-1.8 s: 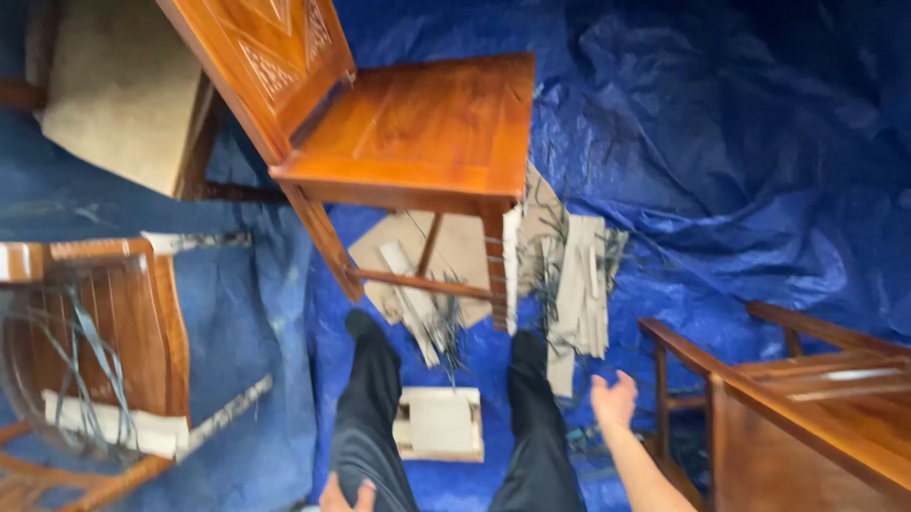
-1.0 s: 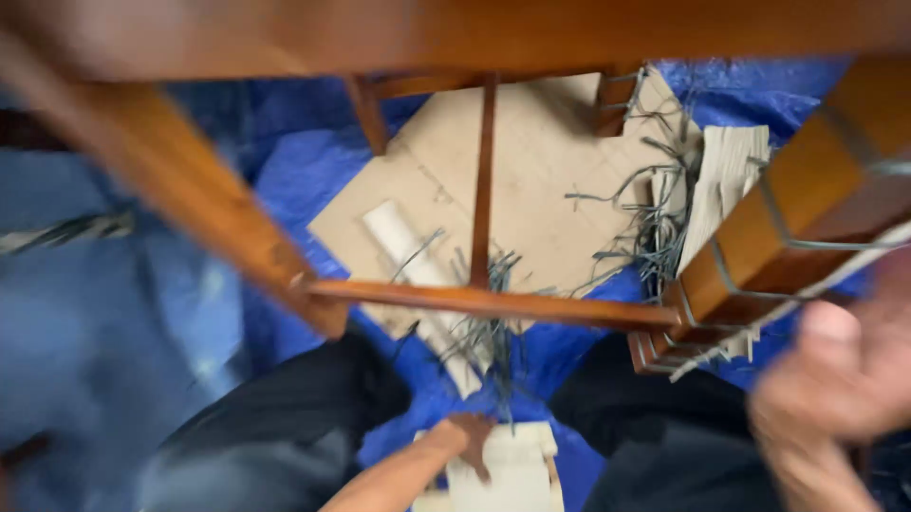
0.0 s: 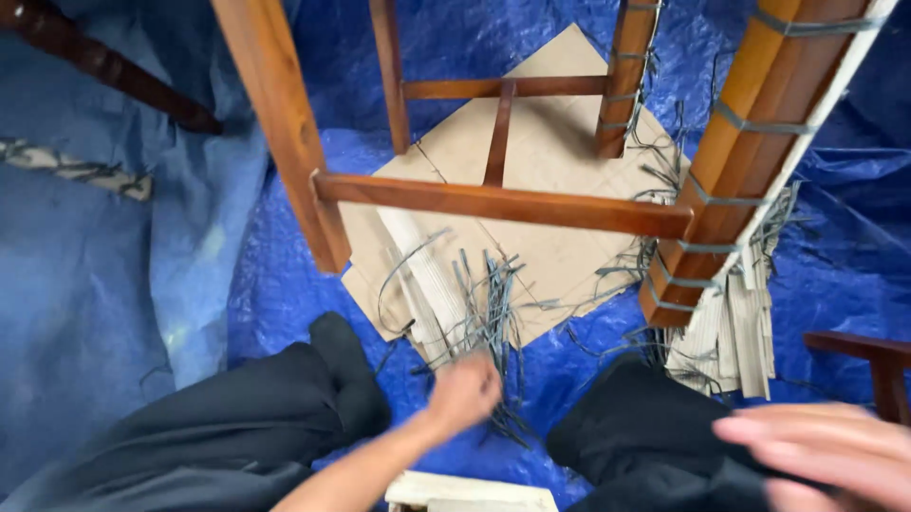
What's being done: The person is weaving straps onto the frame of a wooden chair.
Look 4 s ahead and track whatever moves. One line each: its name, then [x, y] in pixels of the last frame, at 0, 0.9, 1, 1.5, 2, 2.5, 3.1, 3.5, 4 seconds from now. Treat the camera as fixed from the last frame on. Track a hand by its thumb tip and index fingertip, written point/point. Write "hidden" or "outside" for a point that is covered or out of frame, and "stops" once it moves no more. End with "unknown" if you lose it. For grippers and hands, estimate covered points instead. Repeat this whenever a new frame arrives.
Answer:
folded cardboard strip: [427, 327] [423, 392] [425, 392] [413, 395] outside outside outside [430, 317] [418, 306]
left hand: [492, 383]/[487, 378] [429, 338]/[426, 328] [434, 340]/[427, 328] [437, 338]/[425, 334] [454, 376]/[467, 364] [449, 360]/[458, 355] [482, 419]/[471, 392] [424, 275]/[424, 231] [419, 258]/[430, 225]
right hand: [747, 493]/[742, 452] [576, 420]/[579, 406] [582, 422]/[584, 407] [571, 464]/[584, 446] [489, 459]/[514, 407] [489, 406]/[507, 352] [578, 398]/[579, 385] [559, 262]/[570, 241] [547, 270]/[548, 237]

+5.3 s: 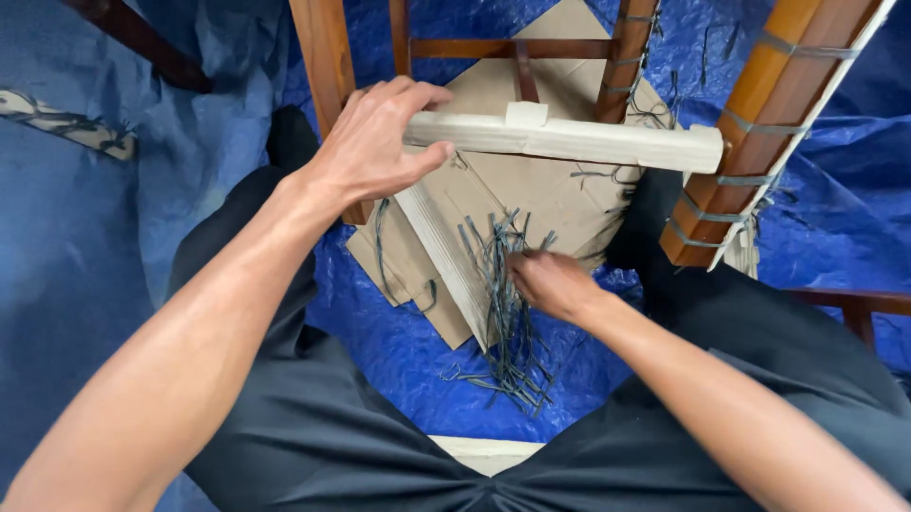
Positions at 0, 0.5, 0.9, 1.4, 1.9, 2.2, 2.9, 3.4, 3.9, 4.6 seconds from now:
folded cardboard strip: [555, 138] [533, 147] [530, 155] [542, 146] [550, 141] [549, 142] [557, 137] [560, 129] stops
grey plastic tie string: [380, 256] [380, 256] [373, 294] [486, 190] [494, 158] [497, 140] [487, 172] [483, 127] [513, 90] [514, 81]
left hand: [446, 150]/[444, 101] [451, 147]/[441, 90] [470, 147]/[468, 101] [494, 151]/[490, 127] [496, 151]/[486, 122] [509, 133]/[491, 104] [510, 119]/[495, 116] [501, 123]/[500, 111] [493, 119]/[498, 107] [501, 105]/[484, 102]
right hand: [513, 274]/[518, 271] [428, 301]/[429, 290] [402, 308]/[405, 301] [501, 165]/[495, 158] [508, 160]/[501, 146] [515, 152]/[503, 159] [482, 180]/[467, 185] [531, 77]/[531, 102] [516, 50]/[530, 61] [511, 145]/[511, 152]

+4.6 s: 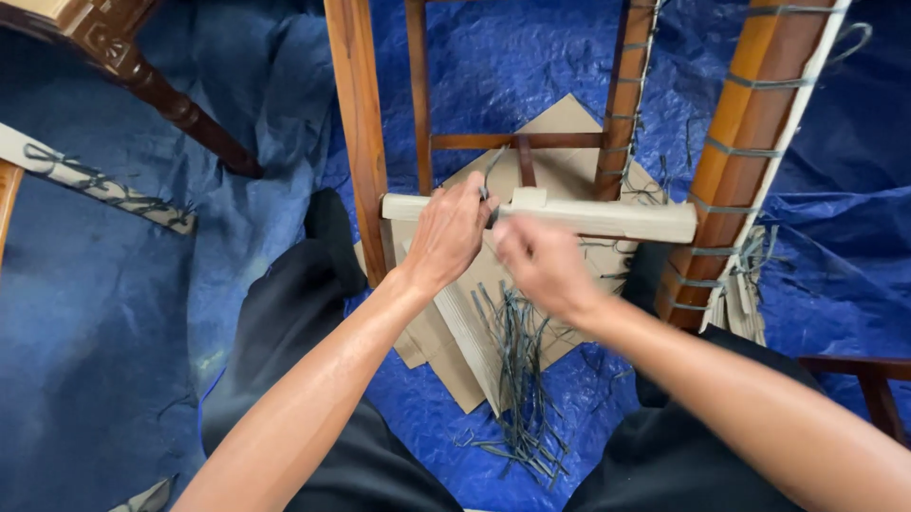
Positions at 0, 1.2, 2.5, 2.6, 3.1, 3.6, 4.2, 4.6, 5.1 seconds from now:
grey plastic tie string: [491, 206] [495, 212] [470, 228] [476, 220] [498, 220] stops
left hand: [493, 200]/[479, 197] [495, 197]/[483, 187] [491, 229]/[476, 235] [492, 238]/[475, 235] [478, 274]/[470, 277] [477, 243]/[471, 245] [490, 184]/[476, 185] [480, 214]/[482, 189] [483, 214]/[484, 197]
right hand: [504, 231]/[505, 236] [494, 237]/[482, 239] [495, 227]/[488, 218] [496, 214]/[494, 206] [502, 194]/[512, 189] [498, 190]/[497, 201] [493, 210]/[492, 210] [492, 198]/[500, 216] [503, 212]/[502, 204]

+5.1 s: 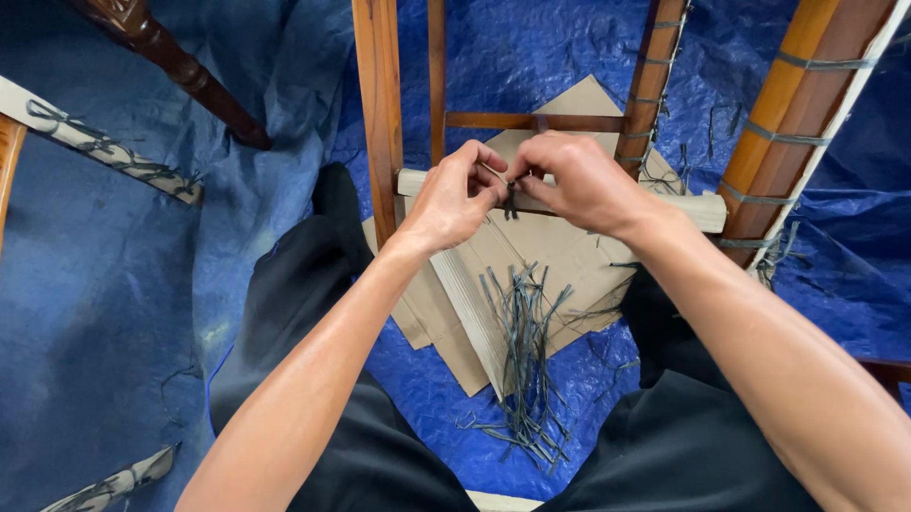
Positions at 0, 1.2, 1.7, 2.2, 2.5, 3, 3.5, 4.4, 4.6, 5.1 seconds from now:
left hand: [496, 187]/[498, 169] [501, 218]/[488, 216] [502, 216]/[490, 214] [500, 214]/[492, 211] [493, 216]/[492, 214] [502, 180]/[492, 181] [506, 152]/[492, 153] [515, 192]/[496, 166] [510, 189]/[491, 157] [504, 183]/[488, 146]
right hand: [518, 187]/[518, 177] [537, 150]/[543, 148] [519, 173]/[529, 172] [515, 173]/[527, 168] [512, 168]/[524, 165] [512, 166]/[521, 165] [511, 174]/[509, 171] [509, 170]/[529, 185] [514, 174]/[528, 183] [516, 189]/[526, 174]

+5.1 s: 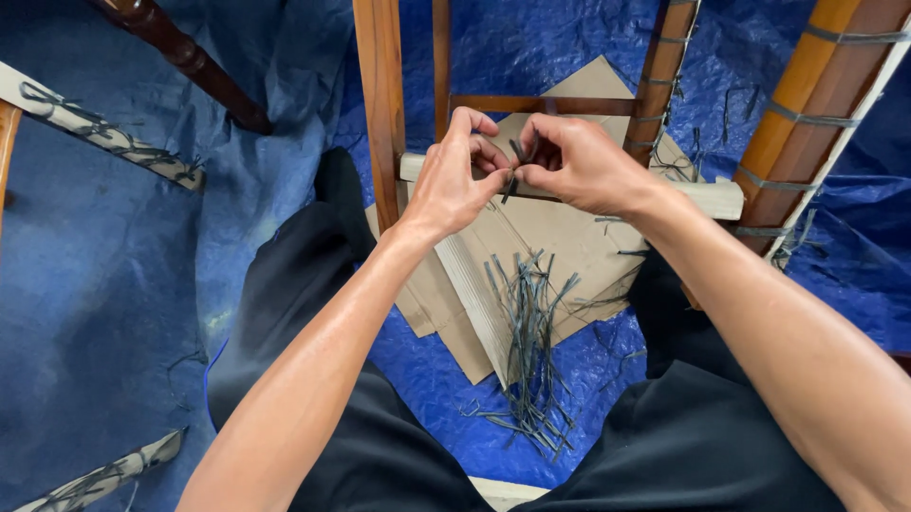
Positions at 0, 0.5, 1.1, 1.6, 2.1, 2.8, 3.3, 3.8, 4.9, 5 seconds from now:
grey plastic tie string: hidden hidden hidden hidden hidden hidden hidden [519, 312] [483, 239] [476, 232]
left hand: [506, 170]/[489, 132] [507, 171]/[487, 145] [507, 170]/[507, 161] [508, 174]/[508, 162] [505, 182]/[499, 173] [499, 180]/[495, 175] [466, 154]/[473, 132] [454, 149]/[462, 123] [459, 141]/[465, 146] [462, 140]/[465, 146]
right hand: [518, 176]/[528, 160] [517, 175]/[523, 156] [525, 176]/[530, 158] [530, 179]/[528, 163] [534, 159]/[543, 151] [540, 145]/[550, 135] [486, 315]/[486, 305] [509, 321]/[524, 330] [494, 206]/[489, 198] [492, 190]/[486, 182]

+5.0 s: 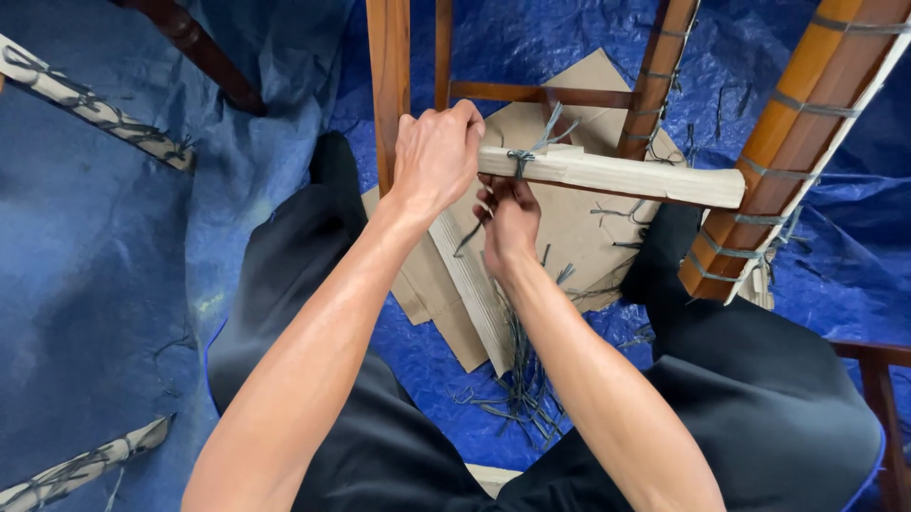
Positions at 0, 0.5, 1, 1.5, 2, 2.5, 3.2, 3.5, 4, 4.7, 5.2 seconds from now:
grey plastic tie string: [481, 222] [476, 203] [485, 176] [508, 127] [489, 147] [484, 158] [484, 162] [485, 163] [480, 160] [492, 170] [487, 147]
left hand: [474, 125]/[476, 132] [495, 130]/[487, 139] [496, 133]/[486, 134] [502, 147]/[490, 137] [495, 142]/[481, 131] [488, 137]/[470, 135] [477, 167]/[463, 174] [479, 182]/[467, 192] [478, 162]/[470, 169] [460, 212]/[461, 215] [489, 121]/[473, 128]
right hand: [499, 180]/[493, 172] [480, 176]/[478, 170] [473, 196]/[464, 200] [516, 82]/[507, 105] [493, 212]/[500, 206] [475, 195]/[475, 192] [466, 219]/[462, 225] [458, 237]/[462, 237] [489, 164]/[486, 151] [515, 115]/[520, 120] [486, 142]/[487, 137]

